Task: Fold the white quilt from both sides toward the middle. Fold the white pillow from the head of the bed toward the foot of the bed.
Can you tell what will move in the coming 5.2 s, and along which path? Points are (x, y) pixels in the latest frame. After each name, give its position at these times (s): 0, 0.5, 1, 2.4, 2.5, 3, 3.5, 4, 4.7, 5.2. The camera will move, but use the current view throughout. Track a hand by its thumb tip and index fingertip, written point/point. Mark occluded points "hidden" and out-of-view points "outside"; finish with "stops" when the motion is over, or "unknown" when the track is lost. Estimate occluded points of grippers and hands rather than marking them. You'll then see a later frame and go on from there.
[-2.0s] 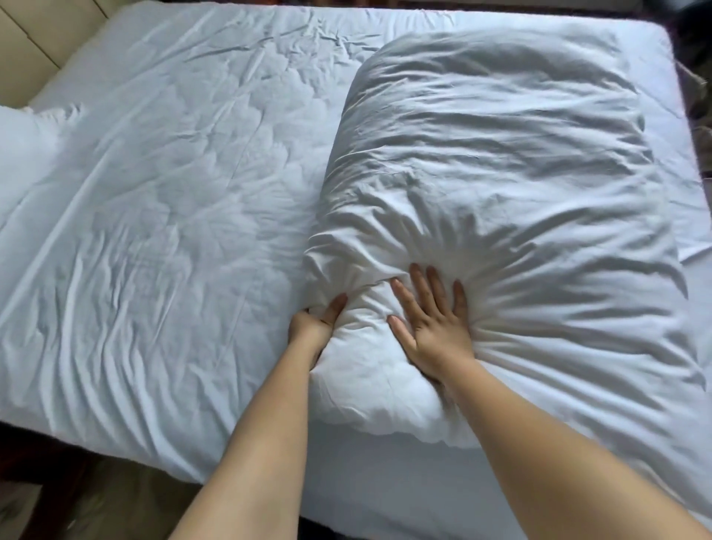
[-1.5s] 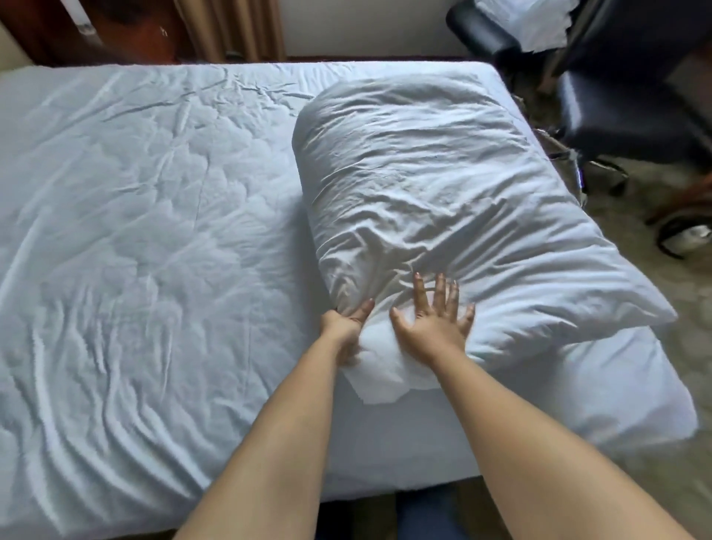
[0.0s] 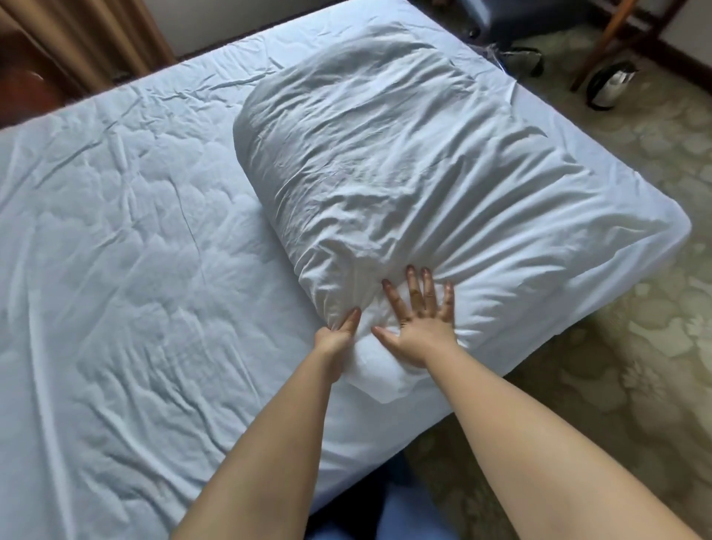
folded white quilt: (417, 200) (382, 217) (349, 268) (354, 255) (341, 257) (212, 373) (195, 410) (218, 390) (220, 307) (203, 319)
left hand: (362, 308)/(354, 321) (333, 310)/(338, 316) (241, 436)/(268, 399) (263, 398)/(264, 401) (261, 388)/(269, 388) (119, 467)/(140, 462) outside/(96, 510) (83, 427)/(84, 388) (117, 409)/(106, 417) (121, 400)/(116, 418)
right hand: (374, 324)/(387, 275) (344, 326)/(365, 273) (300, 413)/(305, 352) (318, 433)/(326, 348) (307, 435)/(311, 349) (129, 509)/(164, 425) (121, 486)/(133, 420) (89, 418)/(112, 359) (113, 394)/(113, 372) (131, 369)/(161, 348)

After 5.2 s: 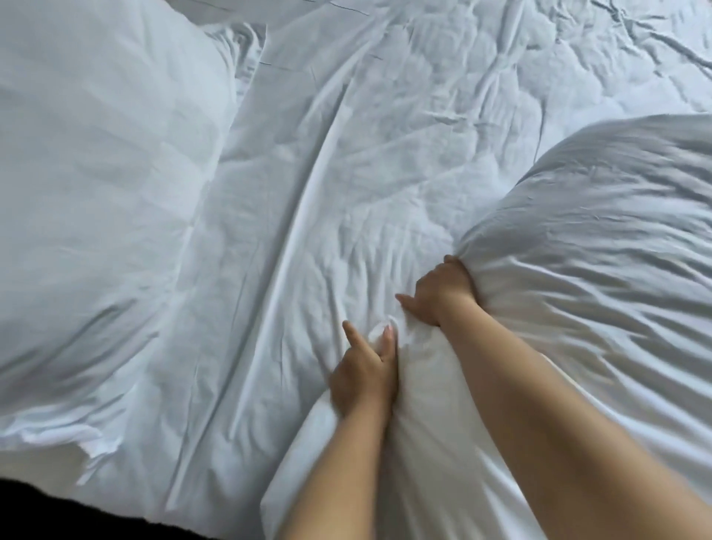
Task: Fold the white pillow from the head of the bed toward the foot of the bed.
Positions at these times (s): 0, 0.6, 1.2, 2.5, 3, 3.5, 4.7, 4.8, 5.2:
folded white quilt: (551, 340) (516, 308) (280, 190) (296, 328) (295, 348) (289, 322) (228, 182) stops
white checkered pillow: (95, 217) (95, 217) (95, 217) (95, 217) (95, 217) (95, 217) outside outside outside
left hand: (385, 327)/(345, 323) (288, 309)/(273, 335) outside (137, 533)/(112, 456) outside/(148, 466) (205, 524)/(180, 457) outside outside outside
right hand: (397, 291)/(422, 288) (305, 232)/(343, 240) outside (209, 535)/(197, 387) outside/(243, 445) (271, 534)/(269, 438) outside outside outside

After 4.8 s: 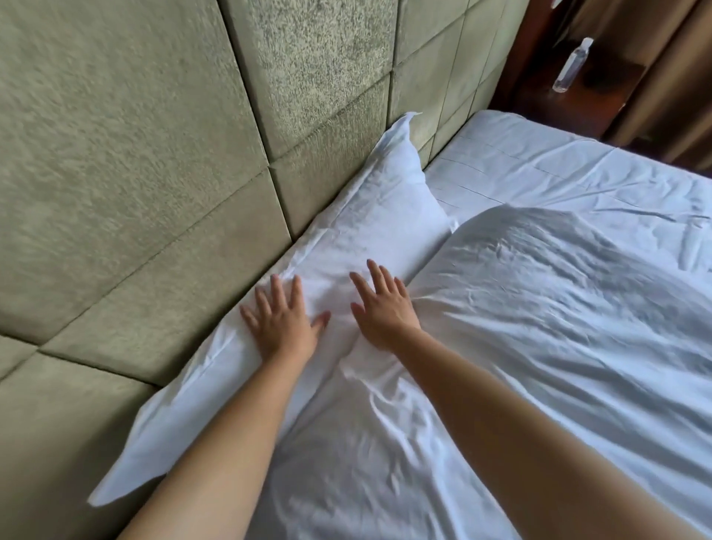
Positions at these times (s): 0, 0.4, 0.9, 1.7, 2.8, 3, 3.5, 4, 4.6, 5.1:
white checkered pillow: (300, 306) (306, 301) (319, 314) (419, 460) (521, 480) (538, 514) (588, 520) outside outside outside
left hand: (327, 311)/(294, 273) (326, 321)/(280, 287) (320, 319)/(293, 318) (430, 277)/(225, 256) (470, 467)/(435, 407) (478, 451)/(433, 389) (469, 400)/(422, 397) (524, 418)/(483, 383) outside/(366, 505) outside
right hand: (357, 303)/(351, 268) (343, 281)/(302, 246) (344, 287)/(338, 279) (553, 195)/(582, 126) (533, 451)/(519, 379) (637, 473)/(611, 381) outside outside outside outside

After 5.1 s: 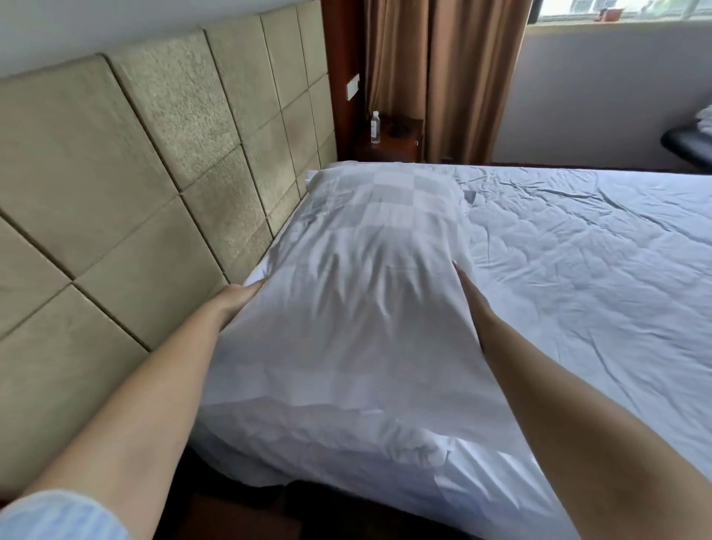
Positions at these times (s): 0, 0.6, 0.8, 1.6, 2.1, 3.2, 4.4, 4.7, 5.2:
white checkered pillow: (362, 295) (332, 306) (328, 311) (339, 310) (332, 308) (338, 274) (292, 284) (250, 261) (254, 267)
left hand: (281, 277)/(266, 293) (239, 316)/(220, 333) (236, 328)/(183, 332) (276, 322)/(266, 295) (283, 309)/(282, 289) (250, 289)/(229, 296) (224, 296)/(231, 321) (167, 275)/(172, 306) (174, 284)/(174, 290)
right hand: (449, 263)/(452, 275) (397, 329)/(425, 348) (411, 351)/(457, 362) (400, 345)/(414, 313) (367, 308)/(382, 299) (269, 259)/(266, 251) (236, 267)/(252, 270) (185, 243)/(196, 247) (199, 255)/(200, 245)

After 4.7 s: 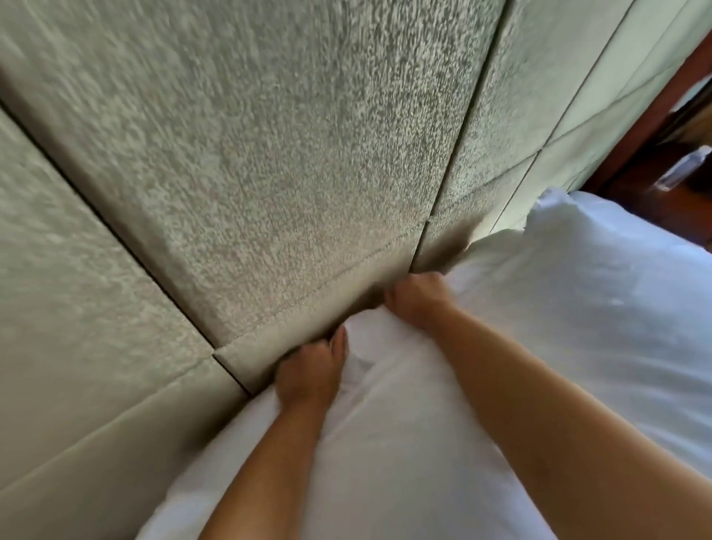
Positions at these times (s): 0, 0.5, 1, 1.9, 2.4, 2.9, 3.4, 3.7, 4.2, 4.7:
white checkered pillow: (473, 390) (466, 388) (569, 508) (527, 475) (518, 486) outside outside outside outside outside
left hand: (342, 334)/(325, 376) (343, 345)/(337, 344) (410, 444)/(394, 427) (444, 522)/(418, 459) (449, 519)/(429, 460) outside outside outside outside outside
right hand: (386, 287)/(395, 291) (392, 307)/(398, 283) (515, 410)/(506, 366) (510, 468)/(521, 400) (511, 487)/(511, 424) outside outside outside outside outside

